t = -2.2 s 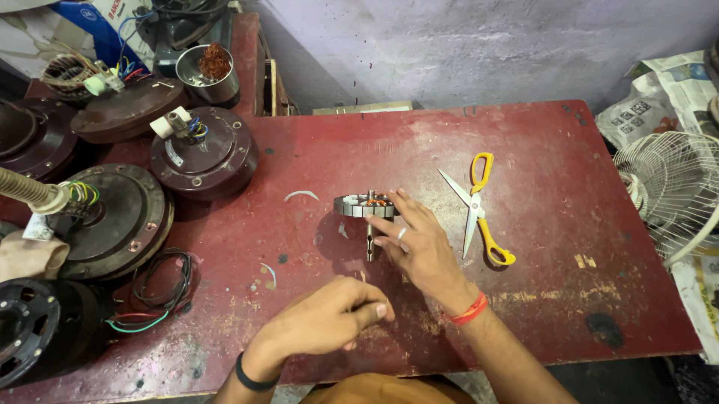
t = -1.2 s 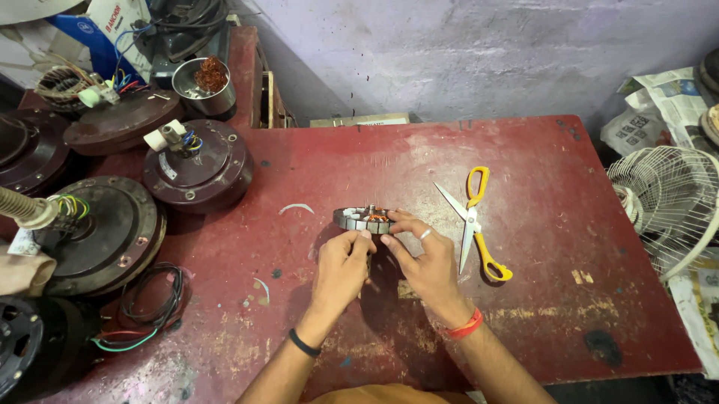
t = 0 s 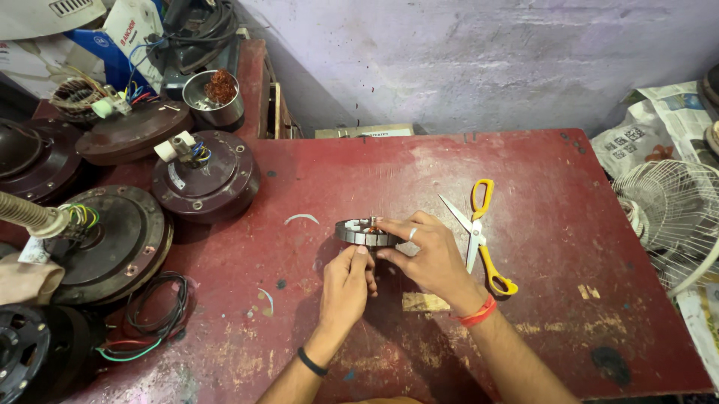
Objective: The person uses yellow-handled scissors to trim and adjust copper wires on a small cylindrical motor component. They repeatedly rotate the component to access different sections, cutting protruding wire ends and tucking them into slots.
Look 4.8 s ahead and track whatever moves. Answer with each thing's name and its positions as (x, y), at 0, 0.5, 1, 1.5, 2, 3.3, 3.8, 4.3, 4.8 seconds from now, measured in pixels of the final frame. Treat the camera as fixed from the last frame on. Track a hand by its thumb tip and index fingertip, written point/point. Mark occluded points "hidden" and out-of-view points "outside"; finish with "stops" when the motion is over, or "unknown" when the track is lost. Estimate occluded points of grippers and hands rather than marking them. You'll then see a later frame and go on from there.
left hand: (362, 248)/(371, 269) (376, 258)/(379, 267) (371, 265)/(375, 263) (360, 277)/(367, 272) (349, 304)/(363, 292) (355, 268)/(369, 276) (373, 248)/(383, 267) (368, 247)/(377, 268) (370, 260)/(376, 282)
right hand: (382, 256)/(378, 221) (388, 256)/(382, 224) (389, 254)/(386, 226) (387, 254)/(387, 226) (385, 251)/(387, 225) (384, 264)/(386, 251) (394, 253)/(398, 230) (391, 250)/(387, 223) (390, 253)/(376, 222)

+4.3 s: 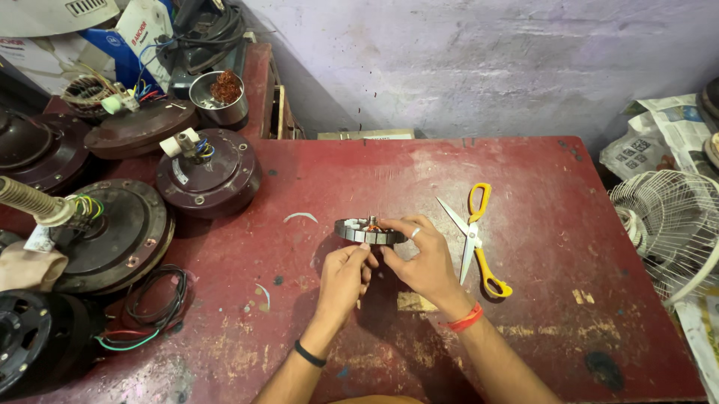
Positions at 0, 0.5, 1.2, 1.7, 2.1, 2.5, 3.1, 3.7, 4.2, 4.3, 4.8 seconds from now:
motor stator with shaft and copper windings: (370, 232) (372, 235) (368, 235) (366, 233) (367, 233) (370, 236) (372, 233) (383, 236) stops
left hand: (364, 245)/(372, 267) (366, 259)/(372, 281) (353, 286)/(361, 296) (335, 306)/(351, 299) (345, 293)/(338, 262) (367, 248)/(372, 221) (356, 240)/(369, 220) (374, 223)/(376, 210) (383, 222)/(381, 210) (384, 224)/(382, 212) (375, 226)/(382, 217)
right hand: (386, 249)/(383, 222) (385, 252)/(372, 221) (378, 249)/(375, 228) (373, 251)/(371, 225) (371, 251)/(373, 226) (377, 247)/(377, 225) (375, 243)/(379, 220) (395, 224)/(388, 210) (393, 223)/(390, 215) (392, 223)/(391, 214) (397, 241)/(397, 219)

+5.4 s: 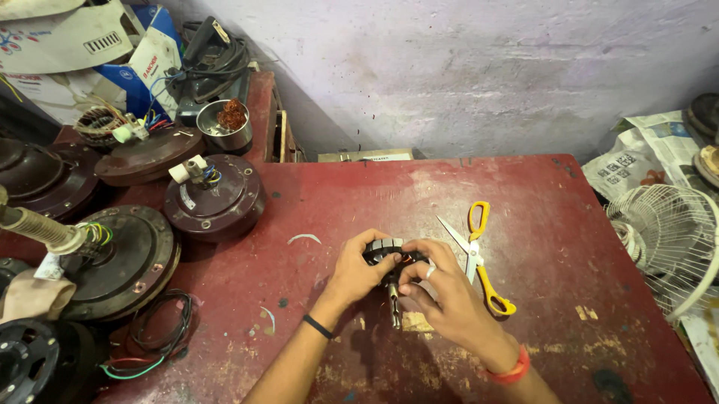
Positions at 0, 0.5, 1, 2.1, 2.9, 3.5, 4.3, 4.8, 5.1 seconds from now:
motor stator with shaft and copper windings: (389, 259) (392, 261) (394, 265) (391, 267) (395, 274) (387, 262) (396, 260) (390, 261) (387, 258)
left hand: (397, 257)/(390, 247) (401, 267)/(392, 252) (402, 270)/(394, 255) (408, 275)/(388, 244) (396, 277)/(399, 260) (384, 261)/(376, 250) (394, 267)/(390, 245) (392, 264)/(389, 242) (391, 256)/(384, 240)
right hand: (407, 293)/(408, 285) (417, 252)/(420, 249) (417, 244)/(418, 246) (402, 247)/(398, 248) (408, 252)/(402, 253) (387, 291)/(389, 283) (391, 295)/(393, 293) (385, 372)/(382, 368) (463, 270)/(481, 259)

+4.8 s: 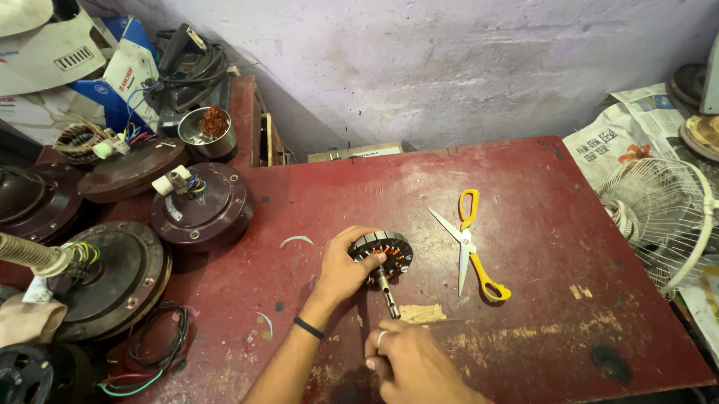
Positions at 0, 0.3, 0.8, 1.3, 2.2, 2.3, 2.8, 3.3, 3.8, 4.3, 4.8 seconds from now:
motor stator with shaft and copper windings: (381, 255) (378, 252) (384, 249) (384, 252) (387, 255) (390, 261) (383, 284) (376, 272) (373, 272) (371, 276) (377, 275)
yellow-handled scissors: (466, 241) (466, 241) (453, 238) (423, 214) (460, 248) (473, 222) (449, 247) (437, 231) (414, 241) (388, 245) (384, 200)
left hand: (383, 258)/(379, 236) (381, 250)/(375, 234) (377, 244)/(378, 231) (385, 248)/(387, 233) (385, 252)/(386, 239) (387, 266)/(388, 251) (384, 298)/(385, 273) (367, 283)/(374, 260) (377, 286)/(370, 265) stops
right hand: (381, 365)/(378, 362) (456, 259)/(473, 247) (444, 257)/(445, 251) (405, 227)/(410, 221) (422, 245)/(414, 244) (442, 230)/(432, 234) (423, 255)/(415, 256) (414, 244)/(418, 242) (396, 255)/(394, 252) (382, 258)/(379, 254) (377, 224)/(381, 222)

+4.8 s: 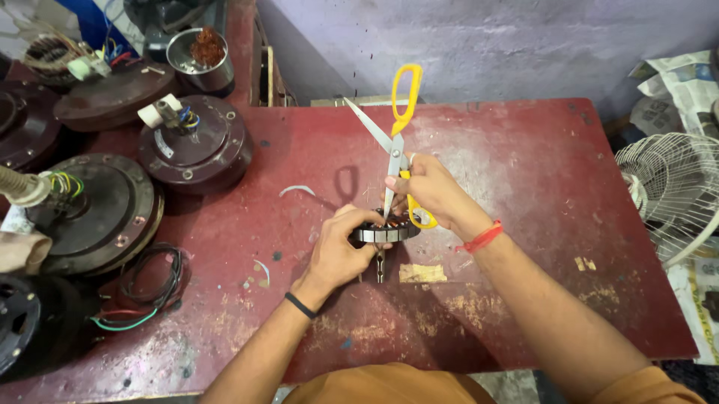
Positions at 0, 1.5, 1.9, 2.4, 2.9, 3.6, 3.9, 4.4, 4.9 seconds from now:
yellow-handled scissors: (397, 153) (459, 211) stops
left hand: (387, 244)/(379, 222) (361, 270)/(344, 261) (380, 327)/(385, 326) (366, 242)/(373, 262) (378, 240)/(384, 265) (378, 241)/(382, 265) (374, 242)/(378, 262) (369, 253)/(377, 250) (366, 268)/(376, 266)
right hand: (387, 178)/(390, 176) (393, 243)/(386, 223) (383, 272)/(367, 262) (386, 256)/(389, 244) (392, 241)/(397, 223) (390, 244)/(391, 219) (390, 244)/(388, 220) (388, 244)/(382, 214) (393, 244)/(389, 216)

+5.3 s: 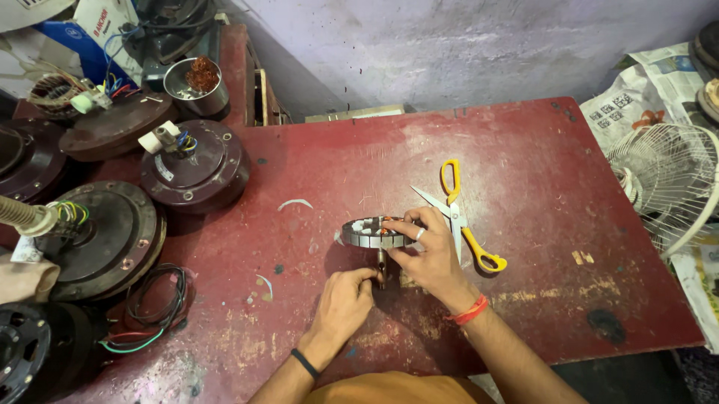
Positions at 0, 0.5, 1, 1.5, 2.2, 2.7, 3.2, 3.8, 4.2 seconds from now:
motor stator with shaft and copper windings: (380, 232) (381, 233) (382, 232) (373, 234) stops
left hand: (366, 280)/(377, 275) (360, 295)/(373, 292) (381, 256)/(381, 261) (367, 277)/(368, 277) (343, 362)/(348, 340) (373, 274)/(372, 278) (363, 280)/(365, 279) (368, 235)/(358, 241) (358, 265)/(356, 265)
right hand: (391, 250)/(387, 223) (392, 250)/(388, 222) (396, 249)/(389, 221) (382, 252)/(380, 223) (378, 253)/(378, 224) (380, 260)/(374, 243) (376, 276)/(366, 262) (381, 254)/(378, 241) (378, 254)/(380, 237)

